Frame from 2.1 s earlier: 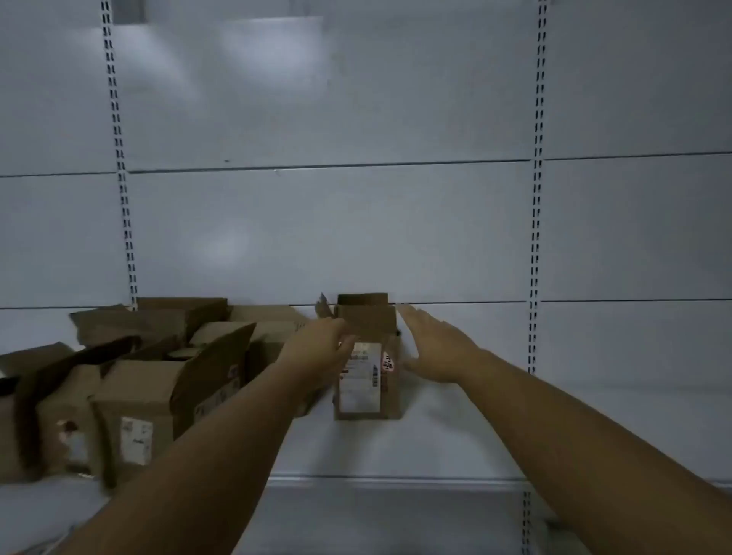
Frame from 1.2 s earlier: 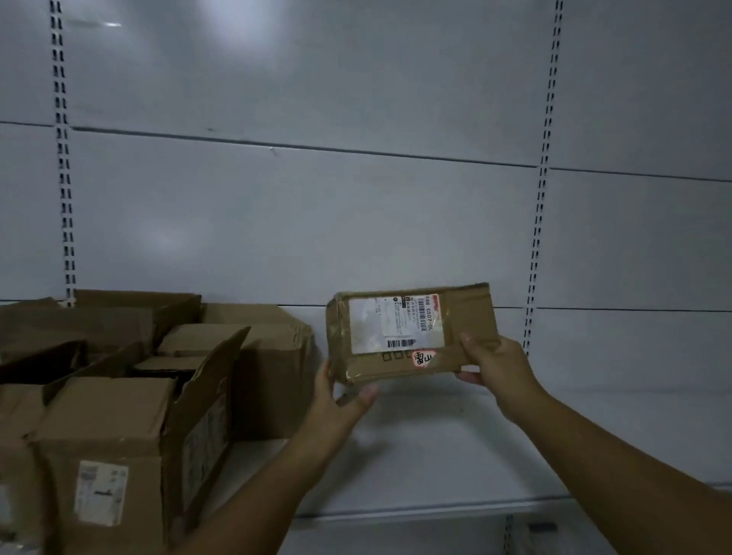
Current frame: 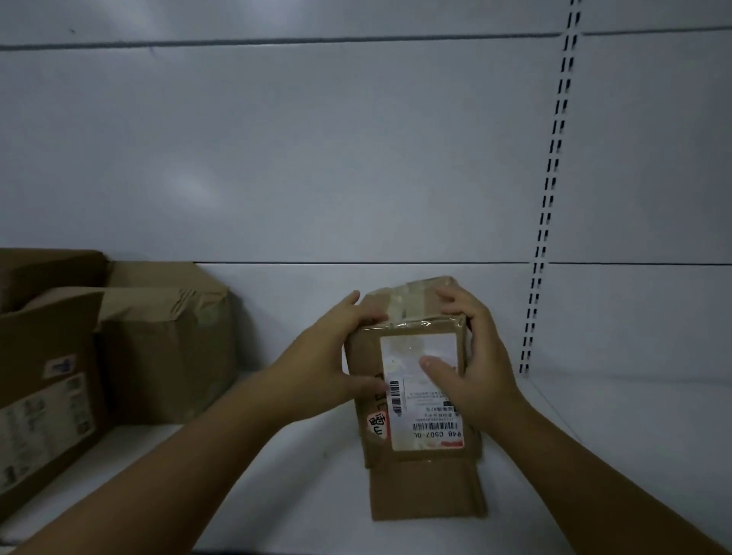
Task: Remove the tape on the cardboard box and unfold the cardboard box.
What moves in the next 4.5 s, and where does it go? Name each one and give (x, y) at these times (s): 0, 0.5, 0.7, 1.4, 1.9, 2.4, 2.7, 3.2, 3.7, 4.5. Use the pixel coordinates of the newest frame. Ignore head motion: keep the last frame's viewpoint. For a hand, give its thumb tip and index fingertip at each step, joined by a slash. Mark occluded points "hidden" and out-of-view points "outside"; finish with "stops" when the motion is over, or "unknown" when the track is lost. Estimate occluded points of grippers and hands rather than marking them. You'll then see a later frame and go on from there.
small cardboard box with white shipping label: (416, 389) (425, 384) (423, 380) (366, 366) (377, 364) (372, 362) (372, 361) (384, 361) (419, 368) (419, 367)
strip of clear packing tape: (406, 302) (420, 309) (423, 305) (374, 304) (384, 302) (389, 305) (394, 312) (421, 318) (446, 312) (388, 310)
left hand: (392, 379)/(398, 312) (414, 347)/(404, 318) (413, 377)/(409, 311) (407, 377)/(390, 306) (398, 363)/(396, 304) (410, 369)/(399, 309) (428, 369)/(406, 319) (435, 375)/(408, 318) (406, 380)/(410, 315) (365, 353)/(370, 291)
right hand: (422, 351)/(437, 299) (454, 348)/(461, 315) (468, 334)/(467, 310) (464, 321)/(464, 302) (417, 364)/(410, 312) (419, 338)/(423, 329) (422, 336)/(424, 338) (447, 327)/(455, 329) (480, 314)/(478, 320) (405, 350)/(428, 310)

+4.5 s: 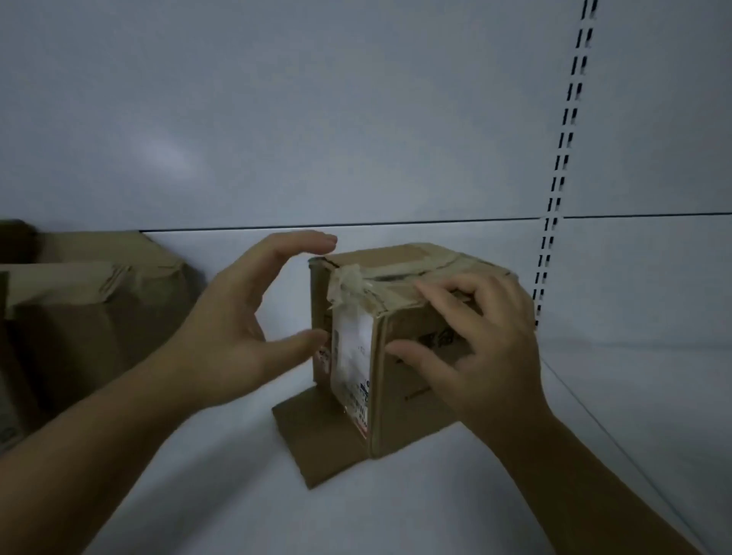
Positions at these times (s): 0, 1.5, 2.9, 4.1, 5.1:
small cardboard box with white shipping label: (406, 349) (401, 343) (403, 342) (379, 358) (358, 365)
left hand: (333, 336)/(338, 253) (372, 324)/(364, 249) (357, 284)/(379, 278) (328, 256)/(364, 286) (356, 296)/(367, 284)
right hand: (387, 329)/(418, 277) (433, 297)/(428, 268) (424, 298)/(420, 271) (447, 275)/(429, 283) (376, 325)/(379, 299)

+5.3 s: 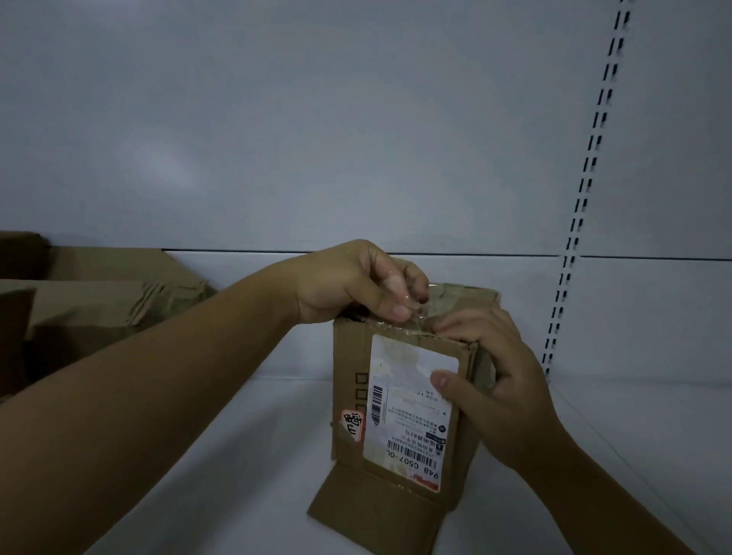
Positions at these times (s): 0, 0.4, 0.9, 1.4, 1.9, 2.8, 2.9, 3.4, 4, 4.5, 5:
small cardboard box with white shipping label: (412, 398) (409, 394) (411, 399) (403, 407) (391, 397) (396, 402) (395, 403) (393, 395) stops
strip of clear packing tape: (420, 308) (403, 314) (401, 303) (384, 310) (389, 310) (409, 323) (418, 315) (419, 310) (431, 315) (432, 312) (421, 311)
left hand: (405, 334)/(414, 319) (408, 315)/(402, 308) (382, 328)/(383, 276) (399, 379)/(392, 325) (398, 371)/(391, 317) (401, 374)/(392, 320) (395, 373)/(389, 319) (394, 348)/(383, 313) (397, 349)/(385, 313) (403, 354)/(397, 321) (405, 357)/(401, 337)
right hand: (434, 366)/(433, 335) (433, 366)/(433, 342) (442, 371)/(440, 332) (359, 322)/(347, 302) (390, 311)/(406, 321) (416, 283)/(420, 310) (424, 269)/(414, 263) (432, 346)/(443, 318) (417, 352)/(449, 331) (428, 342)/(435, 349) (440, 330)/(442, 332)

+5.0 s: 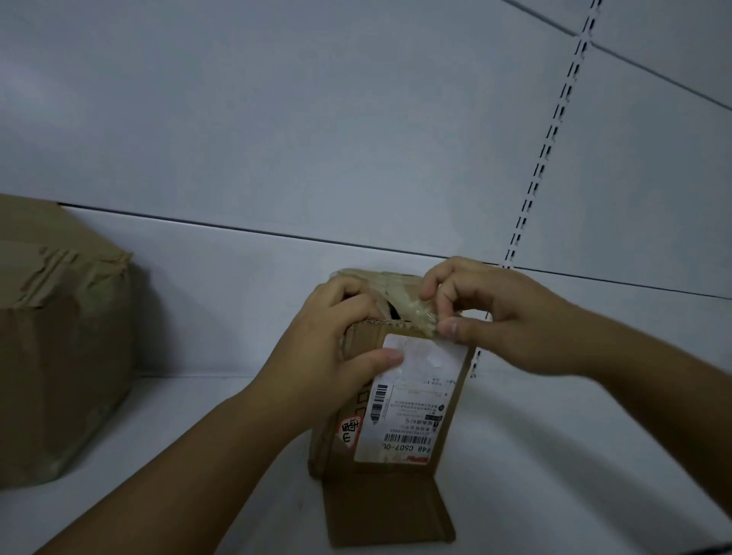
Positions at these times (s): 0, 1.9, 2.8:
small cardboard box with white shipping label: (391, 389) (305, 399) (298, 402)
strip of clear packing tape: (419, 307) (505, 323) (430, 403)
left hand: (403, 354)/(393, 333) (325, 424)/(384, 344) (366, 385)/(369, 316)
right hand: (436, 328)/(441, 330) (546, 256)/(503, 271) (373, 346)/(379, 348)

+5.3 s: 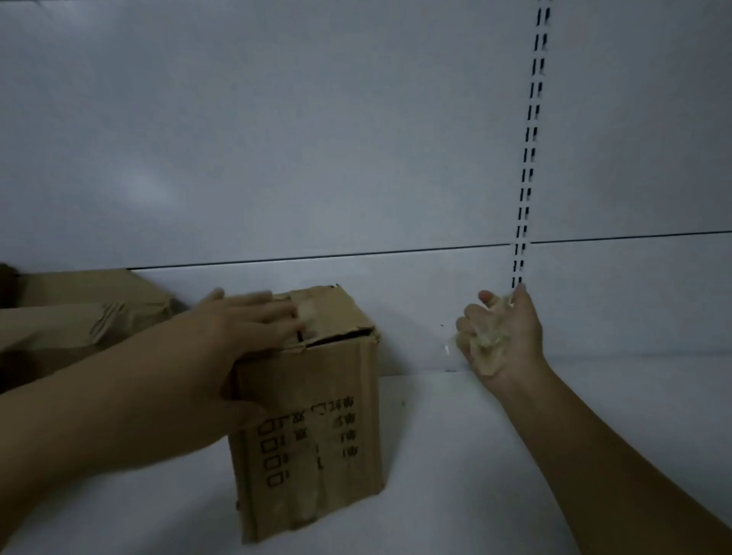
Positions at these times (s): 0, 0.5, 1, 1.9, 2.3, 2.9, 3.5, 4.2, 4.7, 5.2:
strip of clear packing tape: hidden (447, 313) (527, 349) outside outside outside outside outside outside outside

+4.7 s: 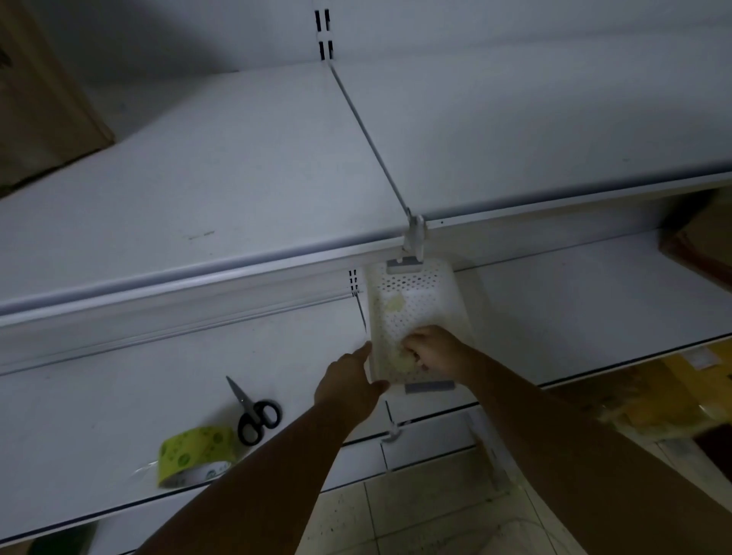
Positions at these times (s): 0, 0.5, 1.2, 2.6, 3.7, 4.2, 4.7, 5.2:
small cardboard box with white shipping label: (43, 114) (43, 114) (43, 114) (97, 88) outside (240, 141) (230, 156) (283, 221)
strip of clear packing tape: (403, 358) (411, 300) hidden hidden hidden hidden hidden hidden
left hand: (388, 376)/(366, 333) (386, 378)/(366, 336) (623, 428)/(609, 329) unknown
right hand: (403, 340)/(400, 350) (446, 338)/(443, 326) (619, 495)/(619, 390) outside unknown

